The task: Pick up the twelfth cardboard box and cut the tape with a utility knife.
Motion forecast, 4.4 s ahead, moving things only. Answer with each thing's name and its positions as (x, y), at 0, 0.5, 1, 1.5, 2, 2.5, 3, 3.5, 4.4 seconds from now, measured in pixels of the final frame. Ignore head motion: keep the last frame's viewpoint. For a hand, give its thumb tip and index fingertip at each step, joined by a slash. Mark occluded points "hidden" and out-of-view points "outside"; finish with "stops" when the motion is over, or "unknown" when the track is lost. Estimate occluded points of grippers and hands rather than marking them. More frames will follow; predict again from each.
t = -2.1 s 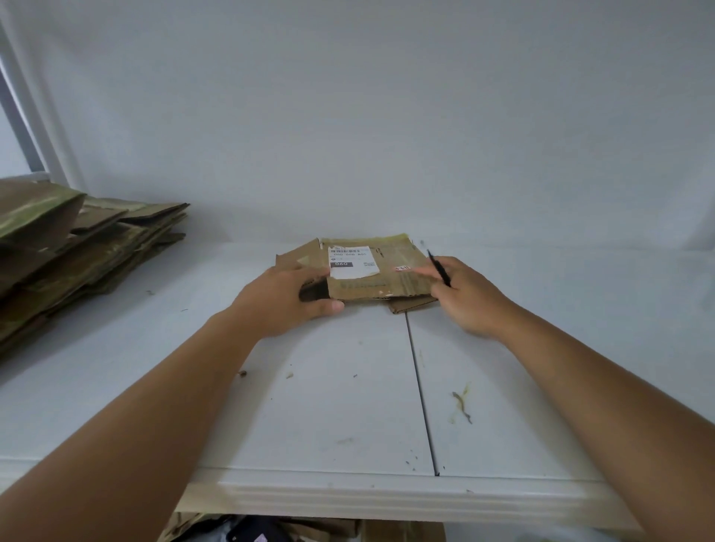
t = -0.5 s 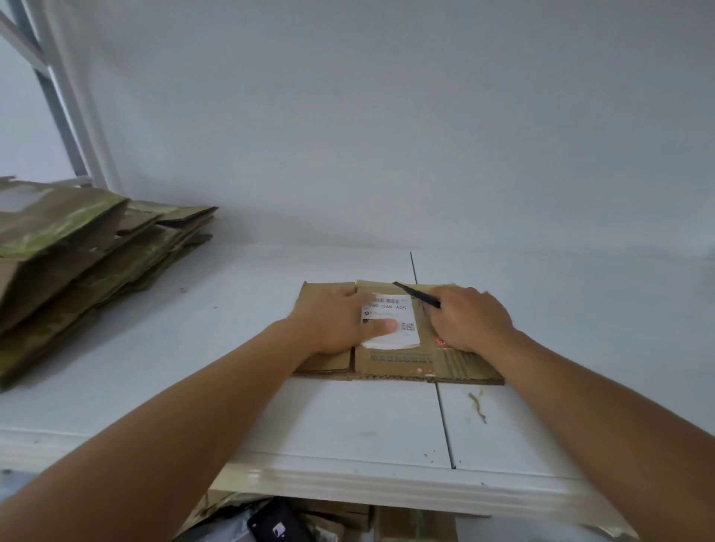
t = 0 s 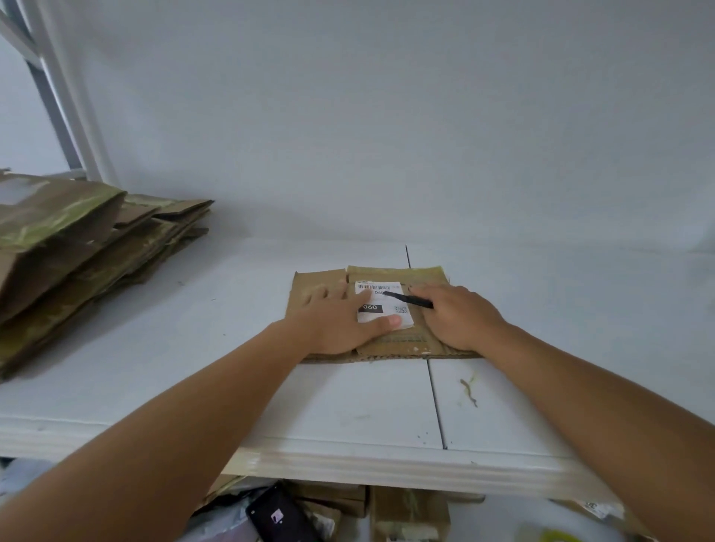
flattened cardboard box with white label: (378, 312) (380, 308) (381, 307) (381, 308) (382, 306) (379, 306) (379, 306) (387, 302) (381, 289)
black utility knife: (419, 302) (408, 314) (417, 297) (421, 296) (412, 308) (413, 306) (414, 309) (415, 298) (438, 288)
left hand: (395, 318)/(370, 290) (380, 315)/(367, 285) (388, 333)/(370, 288) (399, 327)/(375, 275) (398, 324)/(367, 280) (399, 329)/(367, 282) (397, 333)/(367, 284) (396, 317)/(366, 277) (372, 313)/(340, 280)
right hand: (421, 303)/(406, 297) (408, 311)/(402, 312) (416, 297)/(408, 301) (417, 295)/(407, 290) (410, 307)/(405, 300) (396, 301)/(399, 292) (398, 304)/(403, 286) (415, 299)/(420, 294) (438, 297)/(448, 293)

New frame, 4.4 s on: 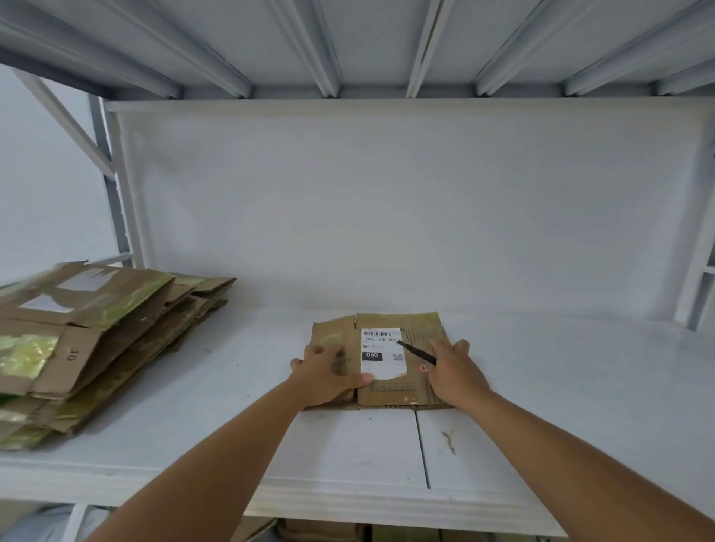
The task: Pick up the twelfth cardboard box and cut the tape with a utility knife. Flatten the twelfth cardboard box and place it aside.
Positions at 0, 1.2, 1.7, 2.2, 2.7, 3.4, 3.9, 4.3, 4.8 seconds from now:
flattened cardboard box with white label: (378, 358) (136, 269) (66, 288) (84, 304) (111, 280) (134, 272) stops
black utility knife: (425, 355) (201, 251) (133, 259) (172, 273) (185, 281) (213, 300) (270, 272) (368, 282) (429, 293)
left hand: (371, 378)/(344, 348) (110, 291)/(93, 254) (27, 300)/(18, 280) (64, 372)/(49, 314) (145, 306)/(114, 285) (160, 305)/(125, 271) (221, 280)/(179, 228) (338, 282)/(311, 253) (407, 286)/(400, 299)
right hand: (425, 364)/(433, 360) (200, 258)/(205, 245) (133, 266)/(132, 255) (173, 276)/(178, 268) (177, 281)/(180, 263) (203, 299)/(209, 282) (269, 273)/(272, 262) (366, 282)/(379, 288) (432, 297)/(447, 305)

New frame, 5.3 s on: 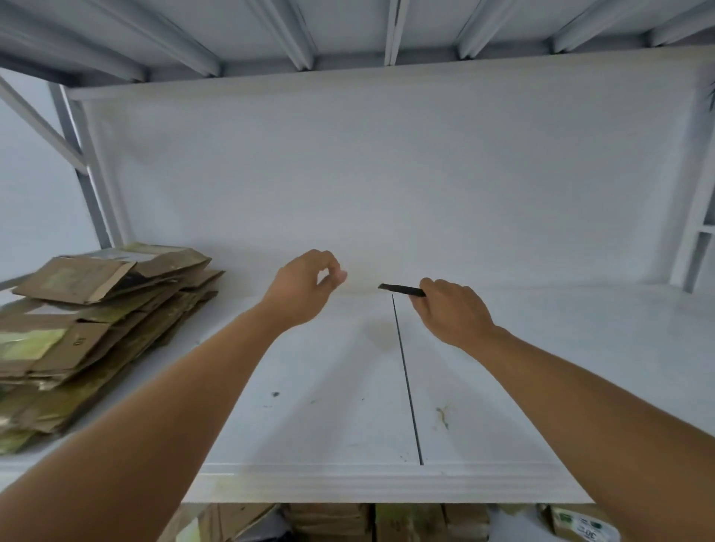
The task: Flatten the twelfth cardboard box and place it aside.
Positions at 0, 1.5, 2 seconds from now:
black utility knife: (411, 291) (449, 296) (508, 379)
left hand: (342, 272)/(335, 280) (348, 316)/(334, 264) (376, 345)/(362, 294)
right hand: (415, 292)/(432, 302) (456, 300)/(458, 313) (531, 388)/(524, 389)

